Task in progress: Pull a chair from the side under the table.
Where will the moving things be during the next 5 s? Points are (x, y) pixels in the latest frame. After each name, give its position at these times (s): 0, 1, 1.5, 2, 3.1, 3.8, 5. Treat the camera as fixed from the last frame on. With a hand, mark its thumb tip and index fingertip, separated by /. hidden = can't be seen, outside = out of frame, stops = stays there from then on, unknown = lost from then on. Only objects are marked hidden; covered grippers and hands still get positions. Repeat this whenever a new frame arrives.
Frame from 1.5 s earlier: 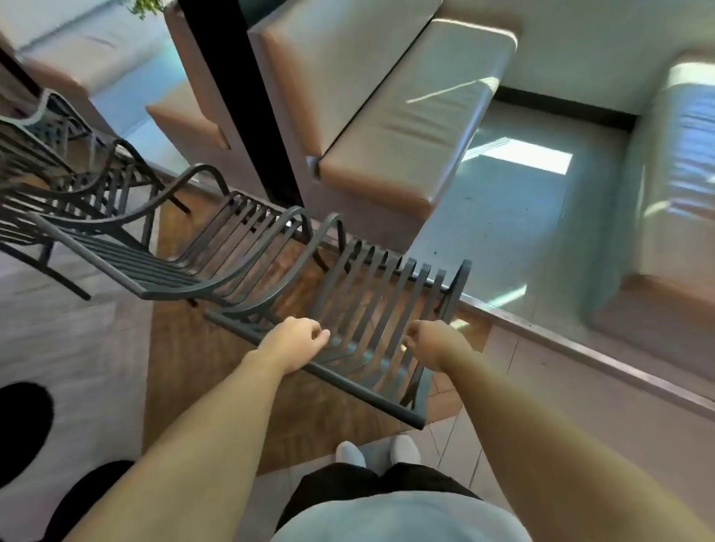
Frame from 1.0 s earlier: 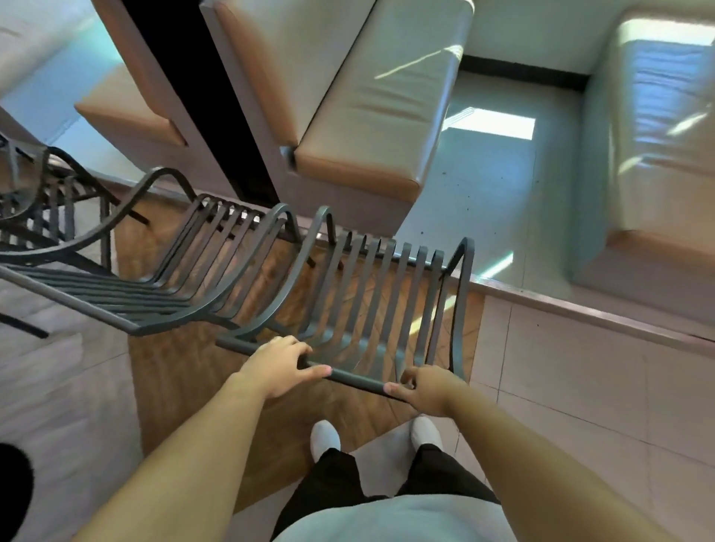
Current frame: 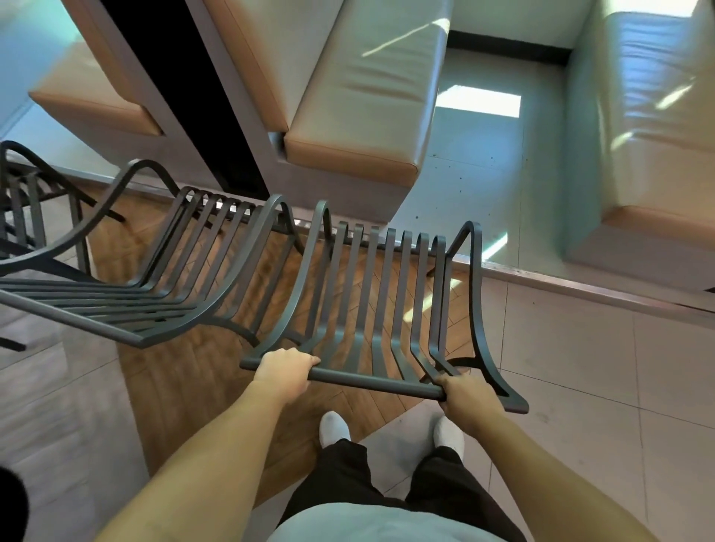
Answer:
dark slatted armchair: (382, 316) (461, 359) (492, 363) (487, 398) (493, 409) (482, 441) outside
left hand: (304, 369)/(319, 349) (421, 468)/(420, 434) (496, 482)/(478, 451) (546, 490)/(515, 470) (578, 435)/(560, 435) (546, 398)/(538, 403) (497, 465)/(492, 475)
right hand: (435, 393)/(430, 381) (546, 398)/(524, 392) (577, 365)/(559, 367) (552, 341)/(543, 348) (477, 312)/(474, 328) (417, 348)/(419, 360) (356, 449)/(364, 466)

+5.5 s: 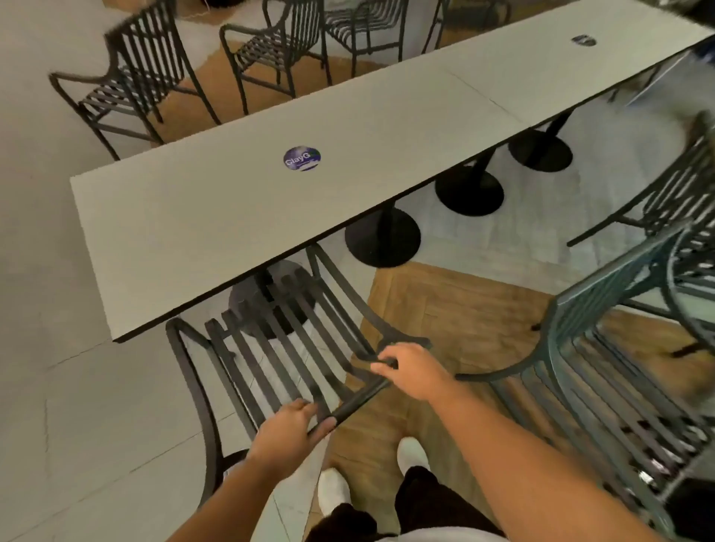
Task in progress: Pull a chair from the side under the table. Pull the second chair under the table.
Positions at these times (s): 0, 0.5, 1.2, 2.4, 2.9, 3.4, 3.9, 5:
dark slatted armchair: (290, 369) (326, 356) stops
dark slatted armchair: (603, 386) (603, 386) (603, 386) (603, 386) (595, 393) (578, 396) (579, 396) (572, 390)
left hand: (334, 418)/(325, 403) (453, 333)/(446, 330) (609, 270)/(605, 270) (655, 252)/(657, 262) (663, 249)/(666, 271) (651, 255)/(654, 268) (643, 256)/(644, 265) (603, 267)/(605, 274)
right hand: (373, 366)/(379, 357) (525, 328)/(520, 329) (650, 304)/(644, 308) (630, 281)/(613, 297) (634, 264)/(608, 286) (600, 281)/(602, 294) (588, 292)/(587, 299) (590, 343)/(586, 345)

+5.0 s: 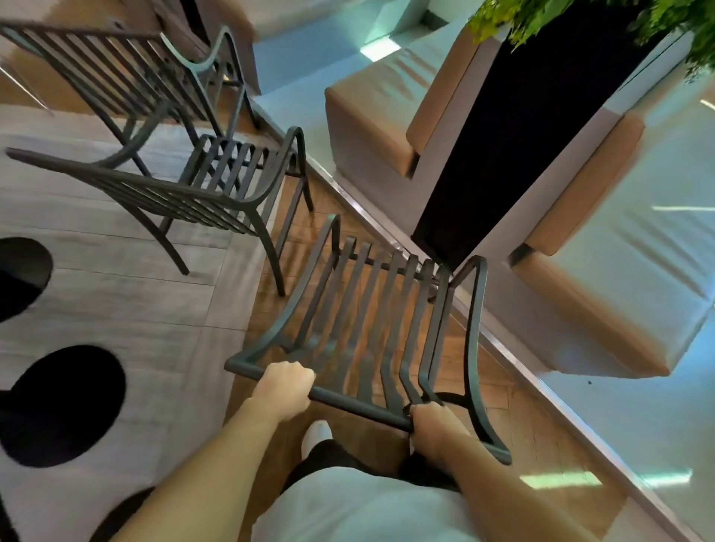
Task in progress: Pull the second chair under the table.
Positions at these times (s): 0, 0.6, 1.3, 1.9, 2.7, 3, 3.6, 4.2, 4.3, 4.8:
dark slatted armchair: (374, 335) (377, 335) (387, 345) (376, 357) (372, 387) (361, 399) (342, 430) (289, 486) (280, 493) (263, 510)
left hand: (301, 386)/(305, 375) (333, 414)/(334, 403) (400, 457)/(396, 442) (443, 460)/(437, 455) (492, 451)/(484, 449) (487, 447)/(475, 445) (463, 427)/(452, 432) (404, 485)/(403, 481) (392, 497)/(391, 493) (361, 514)/(359, 515)
right hand: (419, 428)/(413, 423) (454, 413)/(448, 410) (500, 391)/(489, 392) (492, 354)/(478, 353) (475, 324)/(462, 332) (454, 319)/(443, 332) (390, 325)/(387, 333) (320, 374)/(319, 383) (310, 383)/(309, 393) (281, 407)/(277, 422)

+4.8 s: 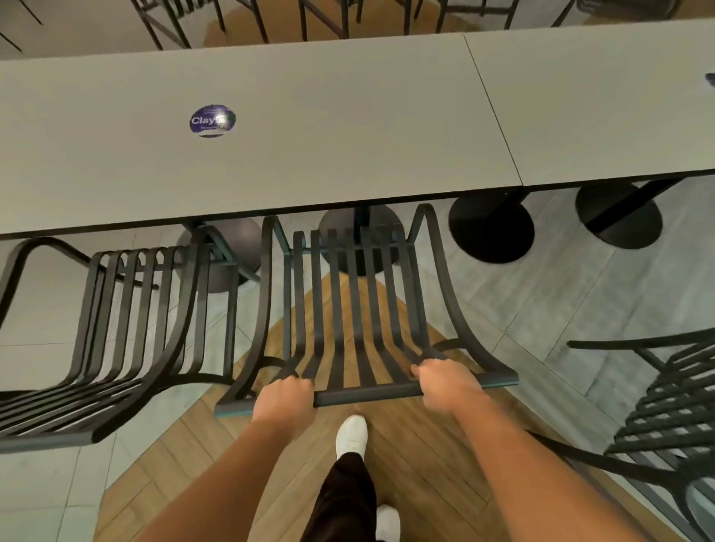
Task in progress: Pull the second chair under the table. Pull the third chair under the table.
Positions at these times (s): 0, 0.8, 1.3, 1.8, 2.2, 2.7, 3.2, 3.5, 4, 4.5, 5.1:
dark slatted armchair: (355, 318) (452, 306) stops
dark slatted armchair: (665, 425) (665, 425) (665, 425) (665, 425) (665, 425) (655, 438) (655, 445) (649, 440) (640, 427) (612, 420) (598, 404)
left hand: (310, 395)/(309, 392) (463, 380)/(442, 386) (675, 411)/(648, 408) outside outside outside outside outside outside (691, 391)/(711, 407) (657, 417)/(679, 424)
right hand: (430, 386)/(417, 373) (550, 386)/(549, 399) outside outside outside outside outside outside outside outside outside

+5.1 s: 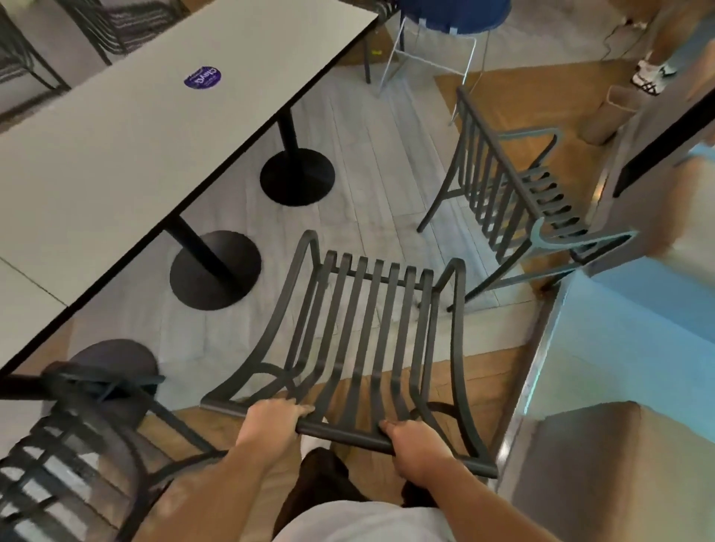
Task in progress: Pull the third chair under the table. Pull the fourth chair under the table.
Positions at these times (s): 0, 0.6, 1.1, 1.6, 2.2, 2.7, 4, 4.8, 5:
dark slatted armchair: (363, 346) (339, 353) (316, 341) (283, 317) (254, 301) (252, 300) (302, 207) stops
dark slatted armchair: (520, 207) (520, 207) (520, 207) (520, 207) (520, 207) (520, 207) (520, 207) (507, 194) (507, 196)
left hand: (290, 414)/(315, 394) (339, 455)/(352, 423) (331, 425)/(333, 395) (303, 389)/(300, 362) (267, 358)/(266, 338) (278, 354)/(273, 336) (460, 136)/(451, 139) (483, 134)/(494, 132) (476, 136)/(482, 140)
right hand: (396, 447)/(380, 425) (441, 387)/(407, 388) (409, 341)/(379, 353) (367, 301)/(340, 317) (327, 270)/(302, 290) (329, 281)/(310, 282) (506, 126)/(506, 138) (516, 150)/(510, 173) (503, 145)/(504, 177)

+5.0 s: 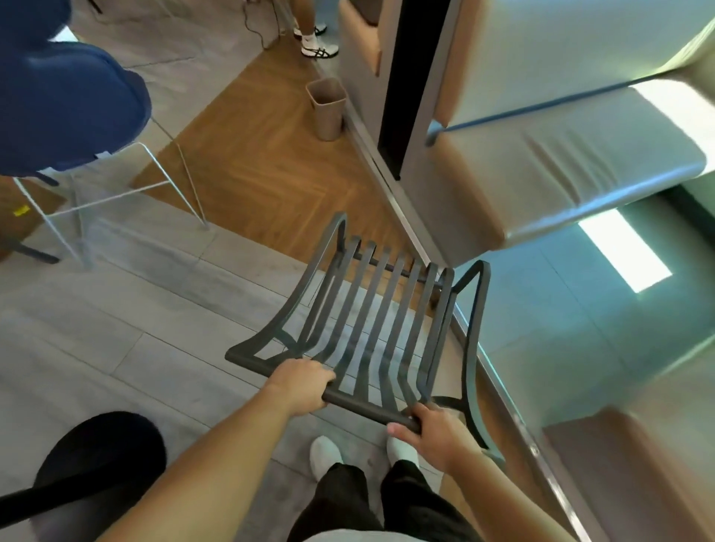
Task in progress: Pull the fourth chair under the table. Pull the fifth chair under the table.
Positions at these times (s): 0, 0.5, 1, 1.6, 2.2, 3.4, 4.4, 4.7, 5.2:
dark slatted armchair: (371, 324) (376, 329) (350, 334) (325, 367) (292, 434) (212, 475) (182, 468) stops
left hand: (325, 397)/(330, 380) (322, 390)/(332, 373) (326, 418)/(331, 403) (370, 483)/(367, 447) (385, 528)/(364, 493) (288, 496)/(279, 481) (194, 440)/(206, 462) (138, 320)/(144, 340) (10, 246)/(11, 268)
right hand: (387, 424)/(405, 418) (417, 431)/(407, 429) (427, 403)/(417, 403) (441, 387)/(428, 384) (396, 388)/(390, 388) (258, 373)/(254, 378) (167, 351)/(168, 342) (136, 242)/(141, 237) (42, 200)/(50, 198)

